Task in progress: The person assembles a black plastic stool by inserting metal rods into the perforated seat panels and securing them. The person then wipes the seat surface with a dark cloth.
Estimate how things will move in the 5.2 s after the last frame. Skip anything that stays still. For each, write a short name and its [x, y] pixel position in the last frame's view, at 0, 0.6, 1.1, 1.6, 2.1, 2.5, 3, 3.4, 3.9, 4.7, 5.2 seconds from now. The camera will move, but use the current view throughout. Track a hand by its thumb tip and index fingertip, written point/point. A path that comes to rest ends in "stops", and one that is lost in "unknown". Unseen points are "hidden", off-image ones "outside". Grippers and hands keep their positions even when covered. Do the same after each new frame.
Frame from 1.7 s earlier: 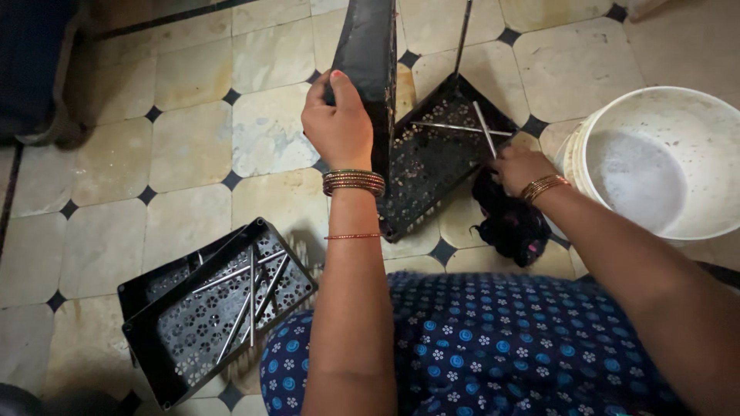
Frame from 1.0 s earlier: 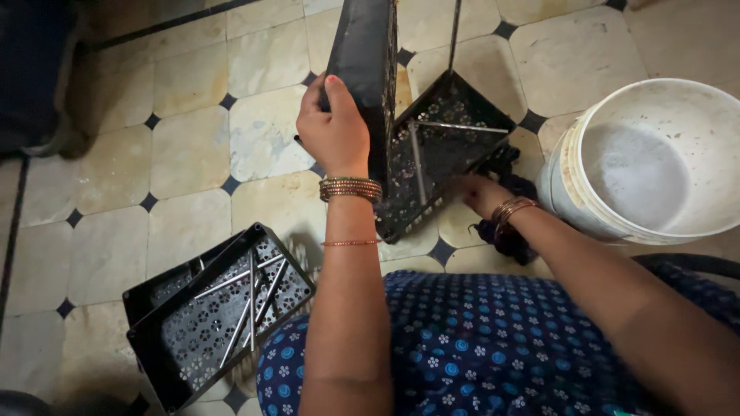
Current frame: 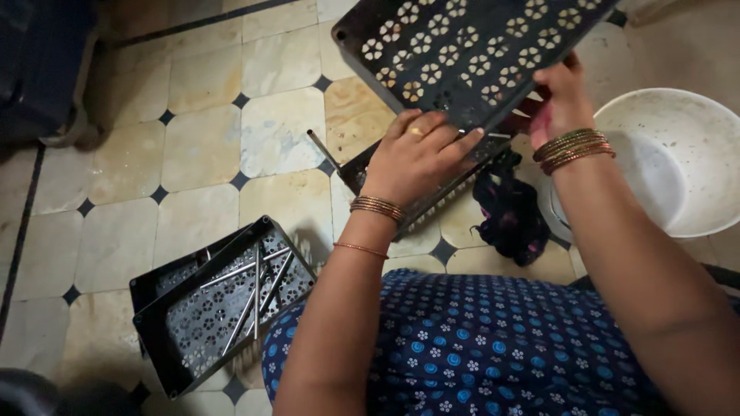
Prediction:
black perforated plastic tray: [468, 49] [454, 60] [487, 59] [496, 68] [490, 71] [496, 67] [491, 71] [500, 67] [504, 59] [500, 55] [510, 48]
black tray with wheels and upright rods: [434, 194] [434, 194] [434, 194] [408, 183] [415, 190] [411, 192] [395, 155] [405, 145] [402, 134] [409, 129] [411, 117]
left hand: [469, 163]/[478, 130] [362, 96]/[359, 82] [331, 132]/[300, 110] [316, 172]/[314, 176] [329, 181]/[327, 184] [327, 195]/[326, 195] [352, 215]/[345, 209] [471, 195]/[469, 181] [402, 145]/[404, 160] [508, 167]/[509, 138] [450, 169]/[442, 146]
right hand: [541, 74]/[547, 38] [527, 98]/[551, 40] [568, 83]/[580, 31] [577, 89]/[588, 33] [569, 95]/[584, 41] [575, 90]/[587, 35] [566, 95]/[581, 39] [572, 85]/[583, 33] [584, 79]/[591, 27] [581, 79]/[583, 28] [598, 69]/[601, 23]

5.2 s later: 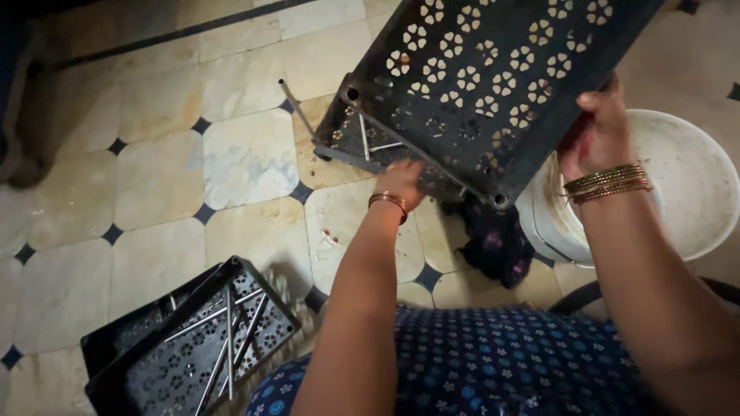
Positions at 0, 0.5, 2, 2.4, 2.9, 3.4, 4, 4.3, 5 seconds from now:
black perforated plastic tray: [491, 75] [515, 73] [485, 73] [455, 76] [465, 96] [490, 112] [466, 121] [480, 124] [382, 92]
black tray with wheels and upright rods: [393, 144] [394, 138] [371, 180] [365, 200] [406, 183] [431, 170] hidden hidden [450, 152]
dark patterned cloth: [497, 243] [497, 243] [497, 243] [497, 243] [497, 243] [497, 243] [497, 243] [483, 245] [481, 231]
left hand: [432, 189]/[422, 166] [478, 175]/[467, 176] [278, 212]/[276, 213] [312, 233]/[309, 234] [389, 205]/[384, 206] [363, 176]/[369, 169] [375, 162]/[359, 149] [374, 167]/[358, 148] [306, 161]/[286, 137]
right hand: [581, 97]/[579, 51] [606, 94]/[608, 47] [570, 100]/[569, 56] [545, 107]/[540, 60] [492, 155]/[521, 120] [495, 171]/[528, 149] [494, 185]/[488, 180] [489, 264]/[482, 252] [478, 209]/[468, 195]

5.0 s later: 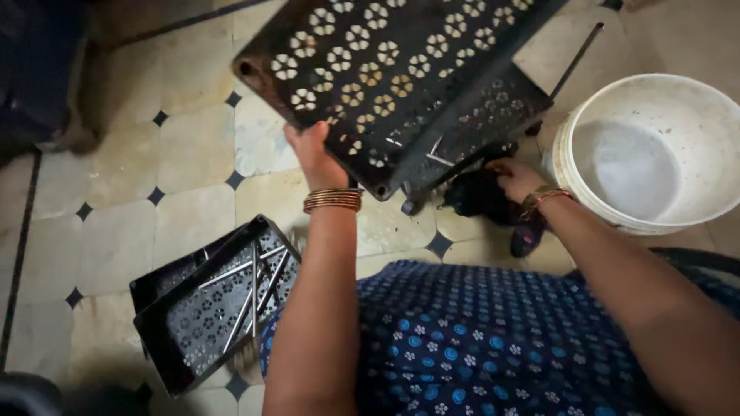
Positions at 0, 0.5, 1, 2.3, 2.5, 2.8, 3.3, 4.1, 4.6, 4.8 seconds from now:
black perforated plastic tray: [393, 58] [313, 68] [349, 66] [349, 70] [344, 68] [344, 66] [317, 65] [328, 69] stops
silver metal rod: [428, 155] [428, 155] [428, 155] [428, 160] [430, 148] [447, 141] [423, 121] hidden hidden hidden
dark patterned cloth: [491, 199] [480, 206] [470, 203] stops
left hand: [320, 126]/[303, 105] [271, 130]/[270, 107] [290, 119]/[277, 96] [292, 117]/[281, 96] [292, 116]/[278, 95] [292, 117]/[279, 96] [276, 111]/[280, 94] [282, 112]/[278, 99] stops
right hand: [497, 183]/[488, 169] [483, 199]/[482, 188] [452, 181]/[453, 178] [454, 167]/[458, 167] [456, 162]/[455, 152] [479, 151]/[478, 141] [449, 123]/[444, 114] [415, 130]/[426, 127] [393, 116]/[385, 104] [376, 107]/[368, 99]

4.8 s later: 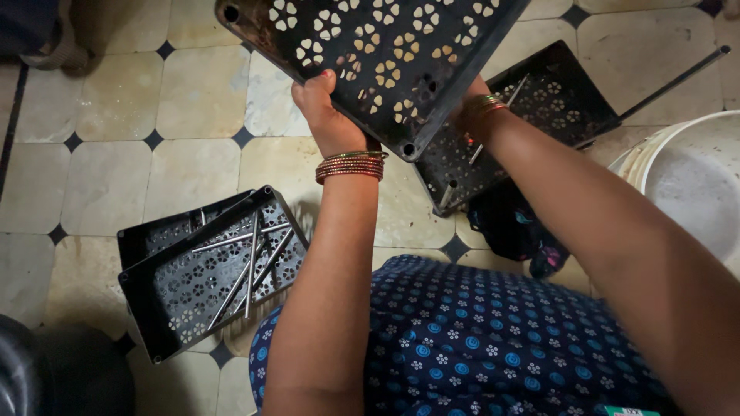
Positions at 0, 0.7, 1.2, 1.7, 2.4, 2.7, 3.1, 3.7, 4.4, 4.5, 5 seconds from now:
black perforated plastic tray: [382, 35] [390, 24] [382, 31] [392, 32] [401, 29] [404, 28] [408, 28] [407, 31] [412, 32] [413, 31] [452, 36]
silver metal rod: [499, 119] [499, 119] [499, 119] [499, 119] [529, 74] [586, 1] outside [575, 5] hidden hidden hidden
left hand: [323, 78]/[319, 62] [328, 78]/[324, 62] [326, 81]/[321, 66] [332, 81]/[340, 66] [334, 76]/[349, 55] [336, 71]/[348, 52] [339, 70]/[343, 57] [339, 72]/[338, 58] [341, 75]/[339, 63] [342, 75]/[341, 63] [362, 84]/[361, 76]
right hand: [419, 85]/[411, 73] [390, 81]/[387, 70] [426, 120]/[429, 111] [475, 164]/[459, 154] [504, 103]/[502, 102] outside outside outside/[624, 2] outside/[619, 2] outside outside

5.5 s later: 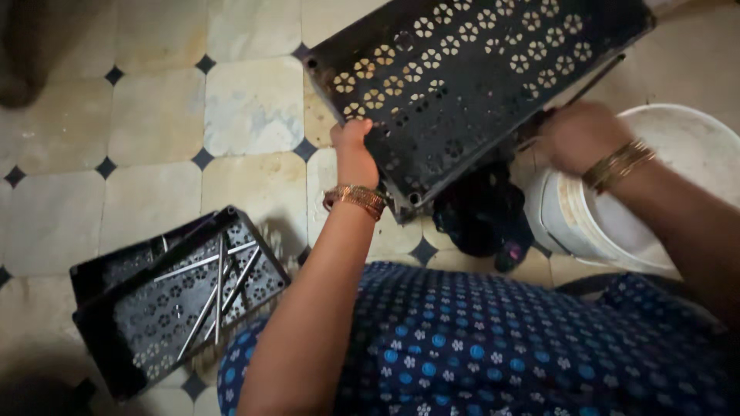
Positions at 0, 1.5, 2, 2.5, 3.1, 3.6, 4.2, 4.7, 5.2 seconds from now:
black perforated plastic tray: [474, 79] [459, 81] [475, 76] [482, 82] [482, 87] [490, 93] [490, 85] [492, 80] [492, 77]
dark patterned cloth: [483, 217] [607, 81] [423, 78] [378, 126] [424, 165] [407, 181] [389, 147] [388, 140] [414, 156]
left hand: [360, 125]/[355, 118] [385, 145]/[346, 114] [387, 155]/[350, 109] [387, 157]/[355, 113] [391, 151]/[348, 108] [380, 124]/[356, 108] [372, 140]/[344, 101] [378, 138]/[342, 99] [379, 136]/[341, 98]
right hand: [545, 142]/[556, 141] [604, 62]/[611, 33] [430, 88]/[448, 29] [401, 126]/[372, 105] [441, 147]/[428, 151] [412, 158]/[379, 145] [382, 125]/[368, 103] [385, 110]/[362, 91] [412, 108]/[413, 60]

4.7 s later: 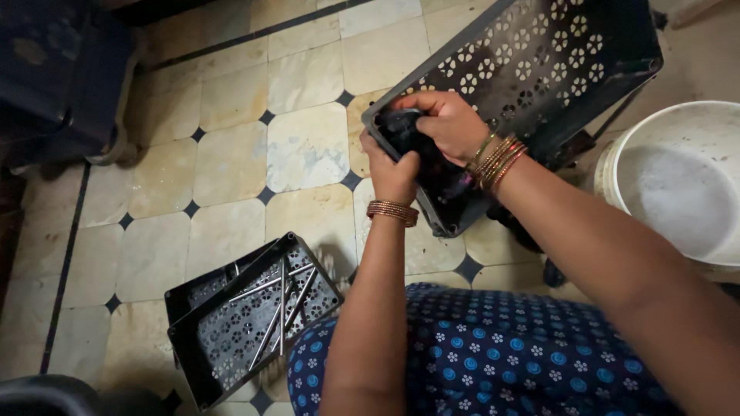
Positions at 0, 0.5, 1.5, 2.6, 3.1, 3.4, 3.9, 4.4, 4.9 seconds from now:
black perforated plastic tray: [515, 92] [515, 90] [516, 97] [520, 89] [523, 80] [518, 81] [518, 79] [520, 84] [524, 87]
dark patterned cloth: [422, 150] [451, 154] [430, 172] [401, 129] [399, 118] [397, 121] [402, 130] [419, 130] [428, 138]
left hand: [411, 154]/[377, 123] [412, 152]/[376, 121] [416, 141]/[383, 122] [415, 141]/[381, 119] [420, 139]/[379, 116] stops
right hand: [417, 128]/[395, 114] [441, 122]/[440, 81] [426, 126]/[425, 120] [402, 157]/[404, 136] [403, 159]/[402, 140] [409, 156]/[404, 142] [408, 148]/[408, 132] [413, 145]/[420, 135] [416, 146]/[428, 136]

